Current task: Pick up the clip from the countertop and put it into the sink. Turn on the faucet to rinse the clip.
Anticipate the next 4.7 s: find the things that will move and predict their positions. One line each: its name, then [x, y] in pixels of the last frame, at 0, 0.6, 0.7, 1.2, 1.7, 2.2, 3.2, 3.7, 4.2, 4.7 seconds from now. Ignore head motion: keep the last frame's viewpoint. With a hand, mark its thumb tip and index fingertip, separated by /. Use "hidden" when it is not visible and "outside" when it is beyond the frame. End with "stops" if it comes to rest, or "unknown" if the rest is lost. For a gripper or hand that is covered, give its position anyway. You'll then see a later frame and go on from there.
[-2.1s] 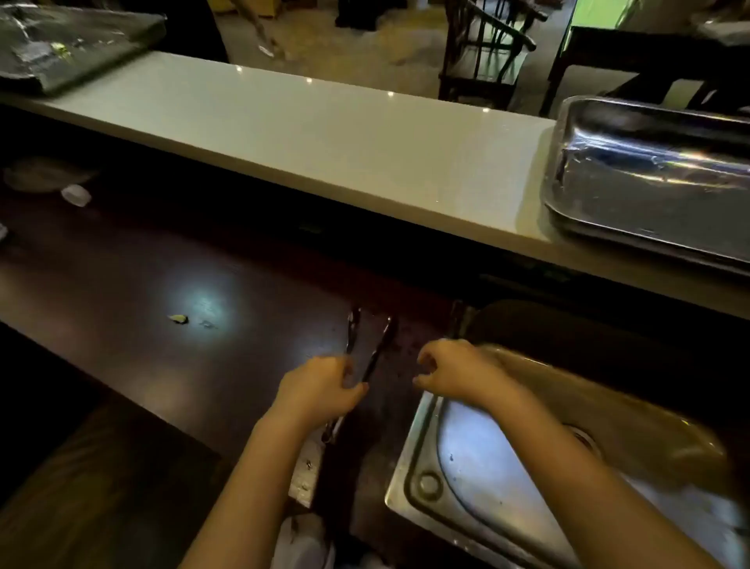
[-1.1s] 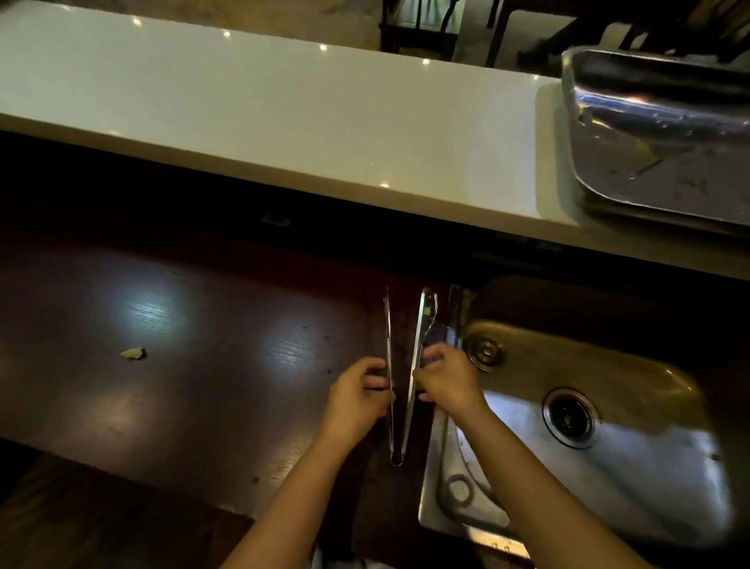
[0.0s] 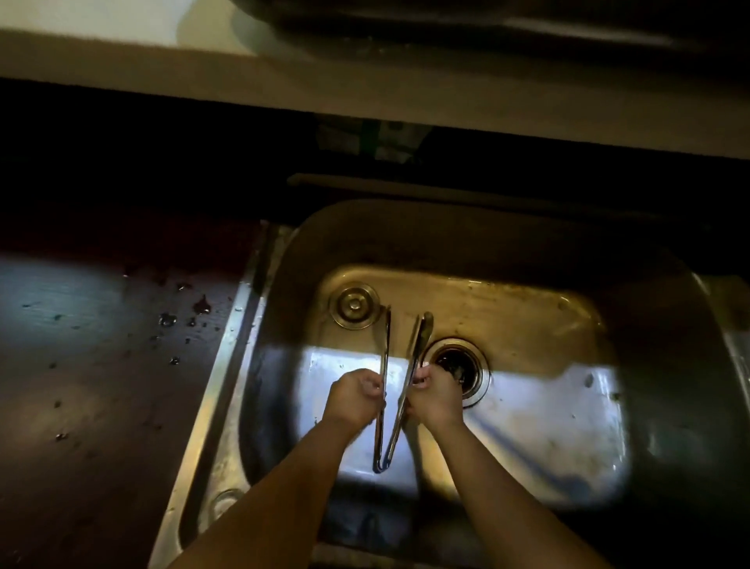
metal tongs (clip): [396, 384] [401, 391] [403, 394] outside outside outside [408, 407] [427, 398] [659, 533] outside
left hand: [377, 396]/[386, 388] [394, 395]/[386, 378] [407, 393]/[398, 381] [504, 435]/[464, 407] [546, 533]/[536, 452] [533, 517]/[530, 449] [395, 427]/[384, 427] [399, 401]/[399, 399] [534, 467]/[536, 473] outside
right hand: [415, 389]/[408, 380] [413, 400]/[413, 392] [426, 396]/[424, 388] [597, 493]/[599, 460] outside outside [659, 516]/[649, 481] [594, 479]/[583, 469] [565, 444]/[574, 430] [657, 483]/[679, 430]

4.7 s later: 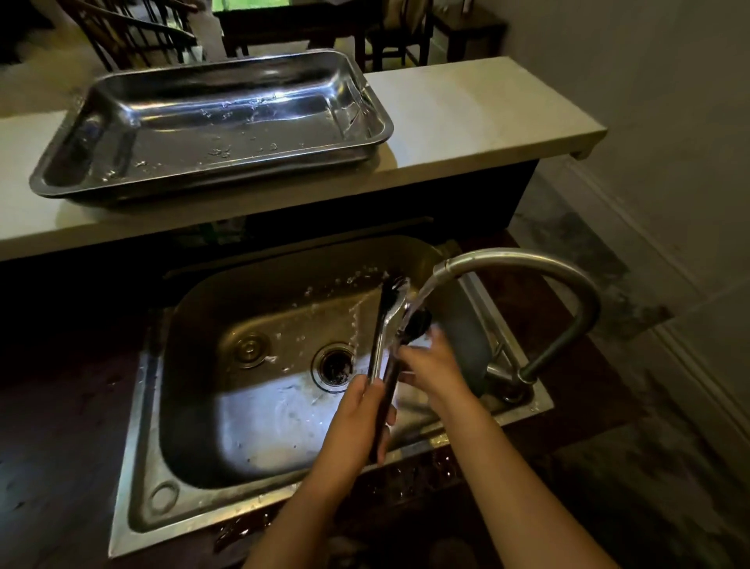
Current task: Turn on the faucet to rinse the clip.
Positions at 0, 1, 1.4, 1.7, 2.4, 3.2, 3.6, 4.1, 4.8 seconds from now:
metal tongs (clip): [386, 358] [388, 351] [407, 314] [411, 304] [419, 355] [405, 349] [407, 353] [393, 350] [417, 347]
left hand: [381, 376]/[390, 394] [371, 359]/[379, 383] [386, 320]/[402, 340] [391, 309]/[412, 344] [413, 368]/[433, 374] [383, 394]/[406, 384] [384, 378]/[416, 388] [391, 369]/[410, 383] [380, 338]/[405, 372]
right hand: [388, 351]/[408, 325] [396, 354]/[381, 343] [412, 388]/[382, 386] [429, 345]/[398, 334] [411, 328]/[415, 305] [451, 331]/[412, 307] [443, 327]/[414, 295] [440, 339]/[407, 318] [404, 379]/[389, 370]

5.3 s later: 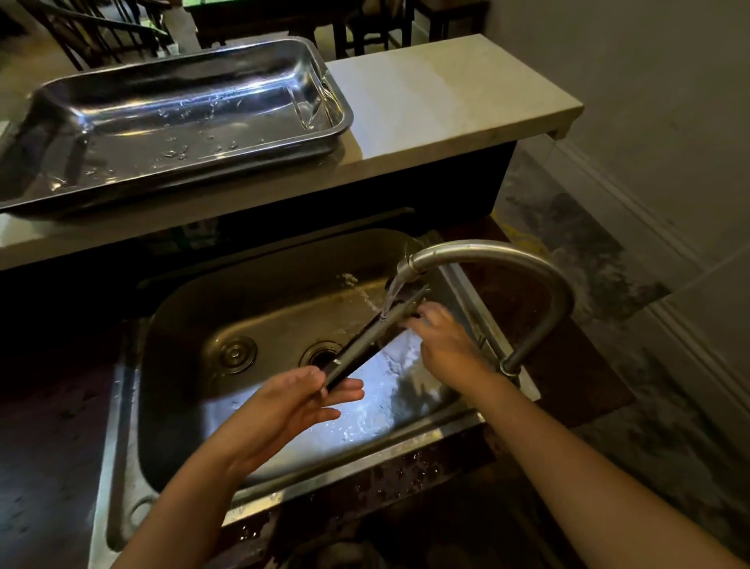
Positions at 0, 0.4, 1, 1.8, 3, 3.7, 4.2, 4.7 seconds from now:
metal tongs (clip): [373, 337] [361, 334] [384, 296] [382, 364] [364, 370] [363, 358] [361, 351] [380, 335]
left hand: [325, 371]/[329, 391] [304, 376]/[304, 396] [333, 334]/[334, 359] [327, 413]/[341, 430] [325, 434]/[322, 428] [341, 396]/[346, 419] [378, 333]/[388, 346] [352, 385]/[360, 382]
right hand: [434, 343]/[400, 317] [418, 333]/[394, 305] [387, 359]/[355, 335] [397, 293]/[388, 304] [427, 280]/[409, 290] [372, 309]/[394, 293] [406, 274]/[399, 276] [420, 266]/[413, 269]

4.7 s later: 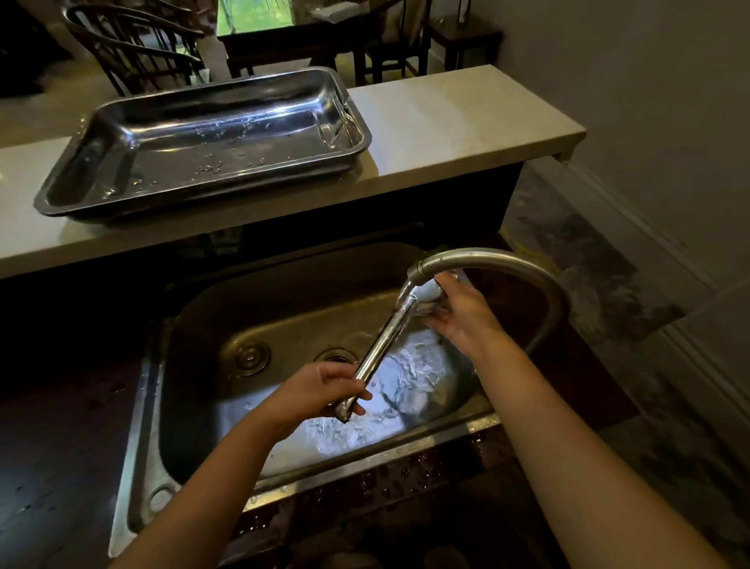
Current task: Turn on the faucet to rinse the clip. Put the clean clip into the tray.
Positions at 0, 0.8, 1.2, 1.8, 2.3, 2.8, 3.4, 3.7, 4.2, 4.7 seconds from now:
metal tongs (clip): [389, 338] [376, 362] [372, 355] [367, 369] [330, 354] [267, 310] [170, 191] [171, 116] [213, 138] [214, 143]
left hand: [362, 383]/[370, 381] [381, 381]/[395, 393] [383, 377]/[398, 389] [379, 393]/[387, 404] [333, 396]/[353, 398] [267, 361]/[263, 328] [157, 216]/[158, 192] [161, 123]/[164, 126] [207, 150]/[210, 153] [201, 146]/[206, 153]
right hand: [429, 274]/[422, 277] [456, 382]/[451, 337] [448, 380]/[448, 325] [420, 378]/[424, 356] [336, 357]/[319, 359] [278, 336]/[283, 298] [183, 203]/[203, 175] [184, 119]/[190, 115] [222, 141]/[230, 136] [231, 141]/[235, 146]

